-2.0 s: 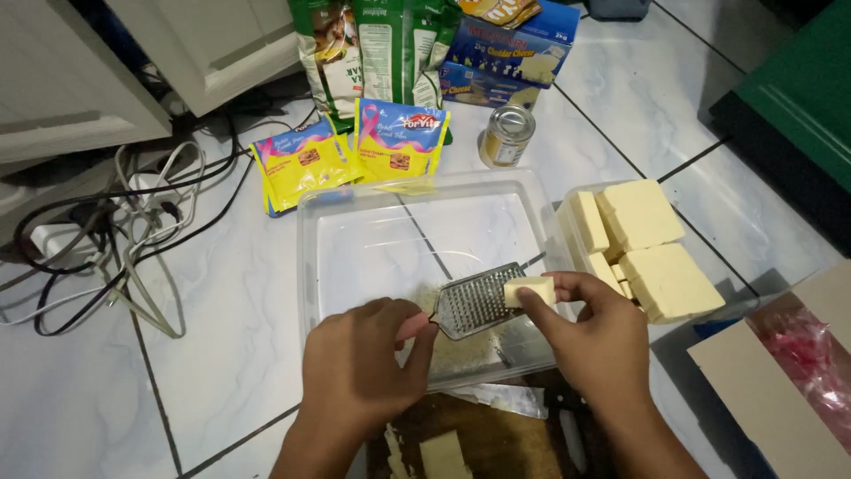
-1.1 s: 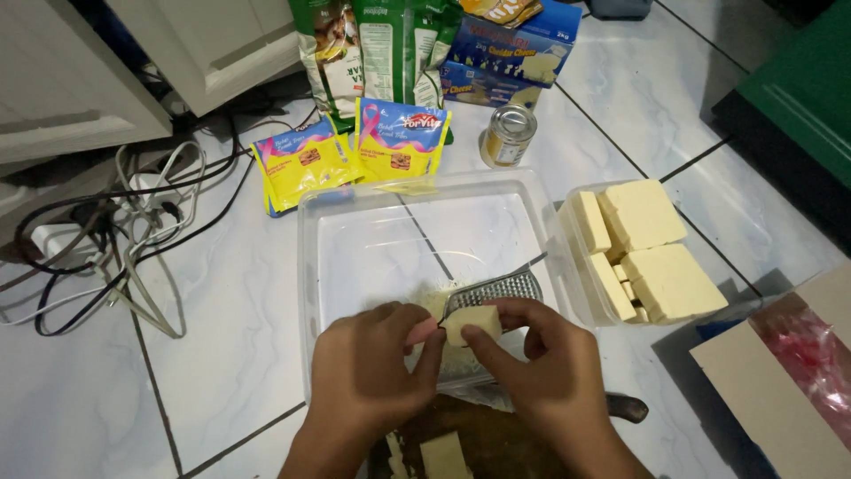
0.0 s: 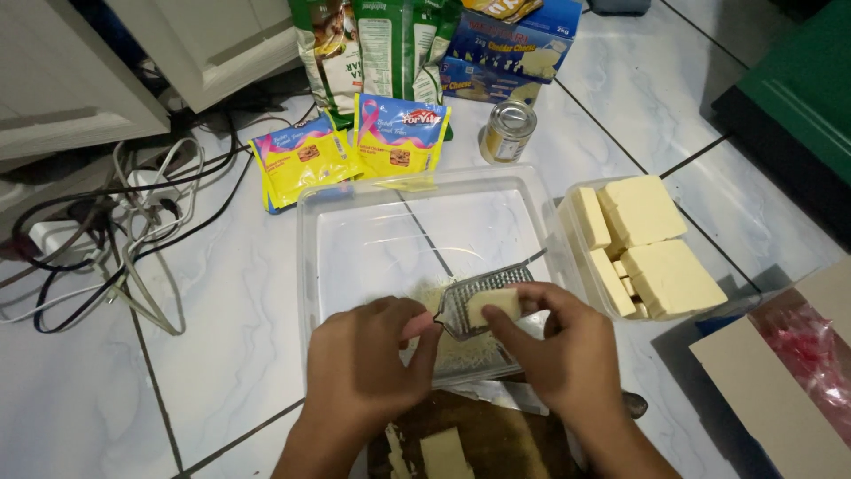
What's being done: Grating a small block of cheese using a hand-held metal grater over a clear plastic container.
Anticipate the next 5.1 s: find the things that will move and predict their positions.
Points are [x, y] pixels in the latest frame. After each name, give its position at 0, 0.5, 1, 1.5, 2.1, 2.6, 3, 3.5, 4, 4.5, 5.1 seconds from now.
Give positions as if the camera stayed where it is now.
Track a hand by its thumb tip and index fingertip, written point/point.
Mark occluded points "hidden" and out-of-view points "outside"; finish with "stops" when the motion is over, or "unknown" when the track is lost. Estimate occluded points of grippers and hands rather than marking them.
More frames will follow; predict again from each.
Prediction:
metal grater with pink handle: [464, 303] [472, 300] [471, 302] [478, 290] [472, 300] [470, 299] [472, 290] [463, 299] [467, 304] [478, 301] [466, 304]
small block of cheese: [493, 306] [524, 288] [513, 293] [478, 314] [528, 286] [516, 291] [480, 312] [493, 302] [499, 300] [539, 282] [501, 297]
left hand: [428, 331]/[428, 328] [418, 328]/[409, 343] [421, 328]/[411, 346] [429, 334]/[422, 346] [417, 327]/[405, 347] [419, 325]/[407, 345] [427, 329]/[416, 343] [429, 329]/[415, 346] [430, 333]/[416, 349] [423, 328]/[410, 348] [421, 330]/[407, 350]
right hand: [492, 312]/[507, 295] [520, 292]/[537, 281] [517, 296]/[526, 283] [476, 321]/[490, 305] [526, 288]/[539, 276] [519, 297]/[529, 280] [478, 324]/[498, 296] [490, 313]/[500, 295] [495, 308]/[510, 291] [537, 282]/[549, 280] [503, 309]/[508, 296]

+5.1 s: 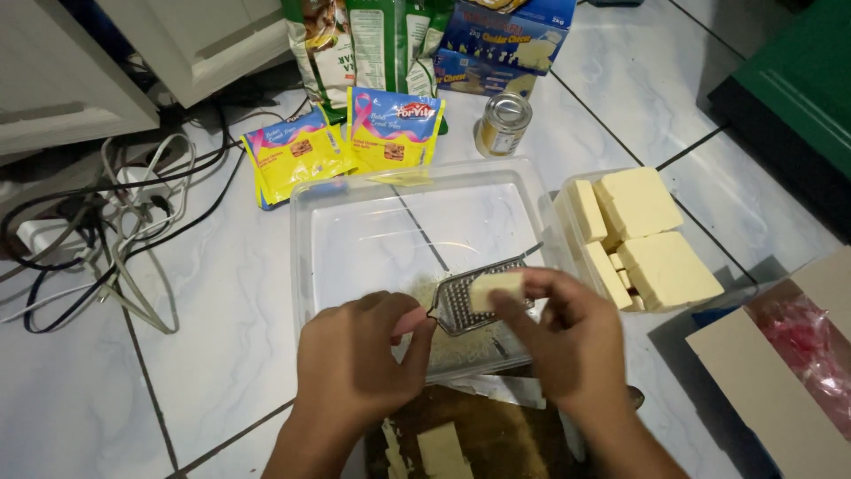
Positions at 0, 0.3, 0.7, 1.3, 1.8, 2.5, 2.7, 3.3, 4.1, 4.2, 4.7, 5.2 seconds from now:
metal grater with pink handle: [461, 298] [475, 285] [471, 282] [467, 293] [459, 294] [466, 282] [463, 294] [462, 296] [473, 284] [470, 283] [465, 294] [458, 291]
small block of cheese: [496, 291] [467, 310] [479, 303] [511, 286] [495, 293] [477, 303] [500, 291] [505, 287] [470, 309] [474, 307] [511, 286] [492, 294]
right hand: [499, 303]/[503, 290] [463, 317]/[480, 296] [476, 310]/[497, 297] [507, 290]/[524, 278] [495, 301]/[504, 283] [476, 311]/[495, 292] [498, 296]/[512, 280] [508, 291]/[518, 276] [469, 315]/[483, 299] [473, 312]/[484, 298] [507, 289]/[524, 279] [494, 300]/[503, 279]

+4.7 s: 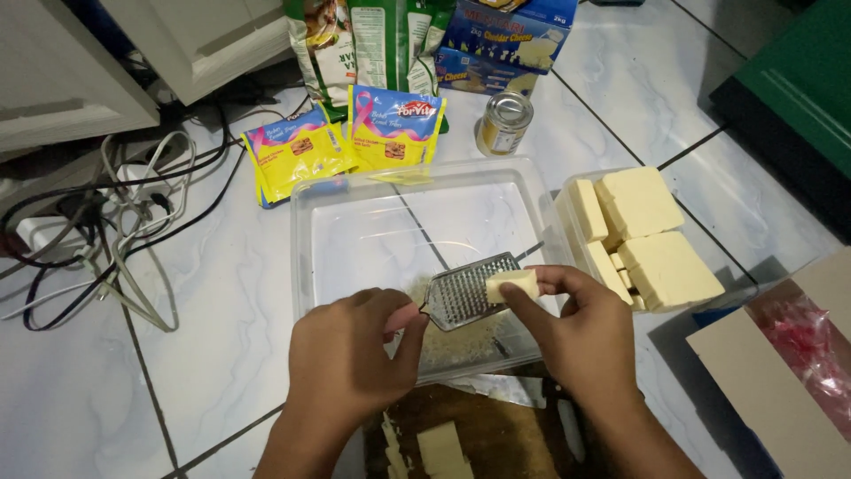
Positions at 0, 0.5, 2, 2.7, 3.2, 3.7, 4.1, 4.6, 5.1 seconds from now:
small block of cheese: [512, 285] [493, 293] [512, 284] [472, 305] [502, 291] [523, 278] [468, 307] [489, 297] [522, 280]
left hand: [411, 319]/[399, 342] [416, 318]/[407, 332] [418, 321]/[410, 336] [422, 323]/[409, 341] [418, 322]/[409, 335] [411, 321]/[403, 339] [421, 325]/[407, 344] [421, 321]/[416, 326] [413, 320]/[401, 340]
right hand: [508, 288]/[525, 278] [494, 299]/[504, 278] [508, 288]/[527, 283] [472, 312]/[491, 293] [500, 294]/[514, 284] [527, 280]/[534, 271] [472, 316]/[489, 289] [489, 304]/[504, 285] [521, 283]/[536, 273]

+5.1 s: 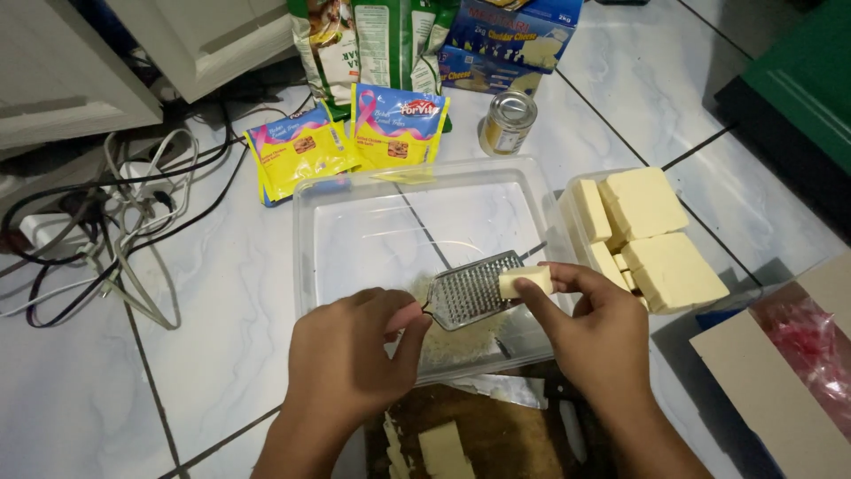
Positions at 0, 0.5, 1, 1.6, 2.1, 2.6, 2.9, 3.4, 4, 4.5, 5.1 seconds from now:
metal grater with pink handle: [469, 291] [471, 280] [456, 291] [467, 285] [458, 290] [461, 293] [470, 287] [466, 288] [454, 295] [454, 305] [458, 290]
small block of cheese: [525, 281] [469, 307] [485, 297] [525, 275] [486, 296] [493, 293] [518, 278] [517, 276] [475, 301] [498, 294] [458, 309]
left hand: [415, 320]/[403, 340] [421, 323]/[414, 336] [424, 321]/[409, 339] [408, 313]/[398, 338] [424, 321]/[403, 343] [421, 322]/[402, 343] [415, 317]/[406, 333] [414, 314]/[401, 334] [418, 320]/[403, 331] [397, 289]/[378, 335] [403, 288]/[385, 332]
right hand: [524, 284]/[539, 273] [472, 315]/[486, 293] [486, 302]/[499, 283] [525, 276]/[544, 266] [485, 304]/[500, 277] [493, 300]/[508, 281] [516, 281]/[534, 270] [520, 276]/[525, 266] [474, 303]/[483, 295] [494, 291]/[507, 297] [459, 309]/[467, 304]

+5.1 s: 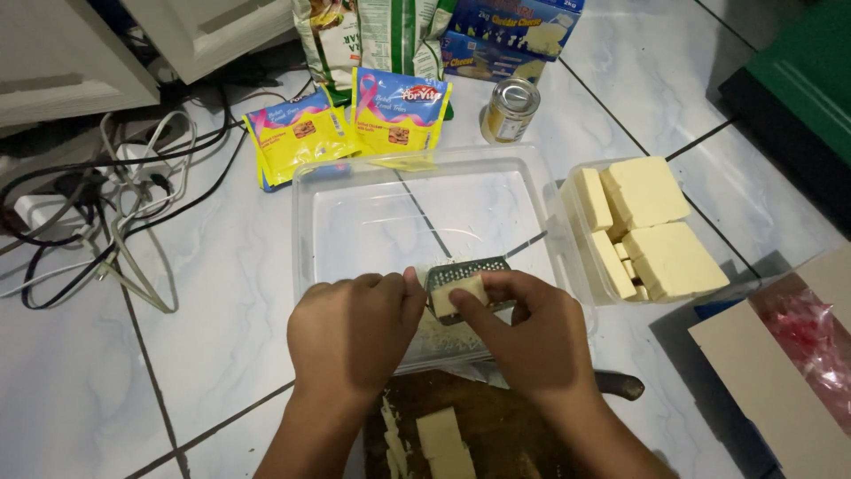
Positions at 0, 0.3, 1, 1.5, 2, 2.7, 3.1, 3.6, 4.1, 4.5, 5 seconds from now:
metal grater with pink handle: [459, 275] [453, 286] [451, 285] [453, 269] [448, 286] [467, 287] [448, 291] [454, 288] [448, 300] [445, 292] [455, 300]
small block of cheese: [459, 294] [487, 279] [479, 280] [444, 287] [485, 276] [456, 292] [482, 279] [452, 288] [467, 282] [484, 276] [456, 288]
right hand: [459, 293]/[467, 290] [486, 280]/[495, 280] [476, 282]/[497, 272] [437, 287]/[457, 274] [479, 280]/[499, 275] [451, 287]/[472, 282] [481, 279]/[498, 278] [454, 286]/[471, 280] [466, 285]/[486, 278] [481, 272]/[494, 276] [453, 290]/[474, 281]

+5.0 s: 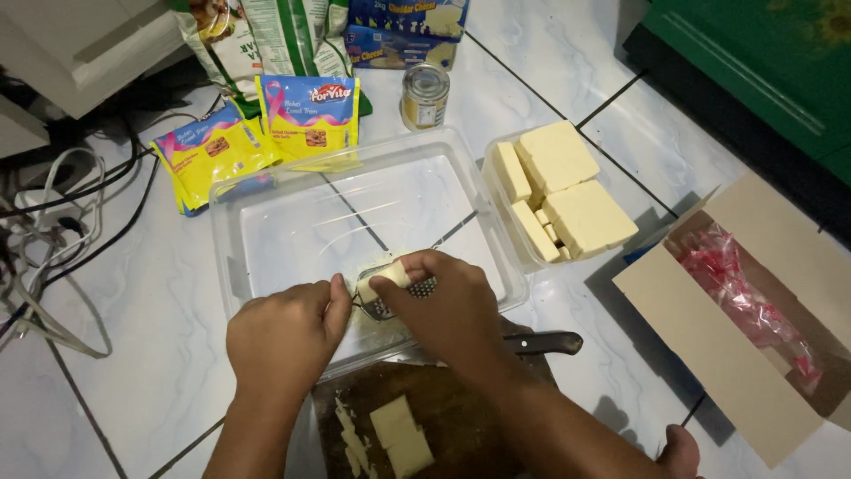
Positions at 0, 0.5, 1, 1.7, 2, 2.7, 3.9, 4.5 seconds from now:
small block of cheese: [383, 279] [403, 268] [376, 288] [402, 276] [389, 279] [410, 274] [415, 273] [401, 276]
left hand: [333, 281]/[315, 326] [327, 279]/[311, 324] [334, 280]/[317, 323] [335, 279]/[317, 324] [342, 282]/[324, 325] [339, 280]/[327, 319] [338, 280]/[325, 322] [337, 285]/[331, 311]
right hand: [376, 282]/[402, 270] [398, 267]/[418, 264] [365, 293]/[383, 285] [393, 278]/[407, 274] [375, 283]/[393, 272] [397, 276]/[415, 281] [404, 277]/[440, 288] [386, 280]/[413, 268]

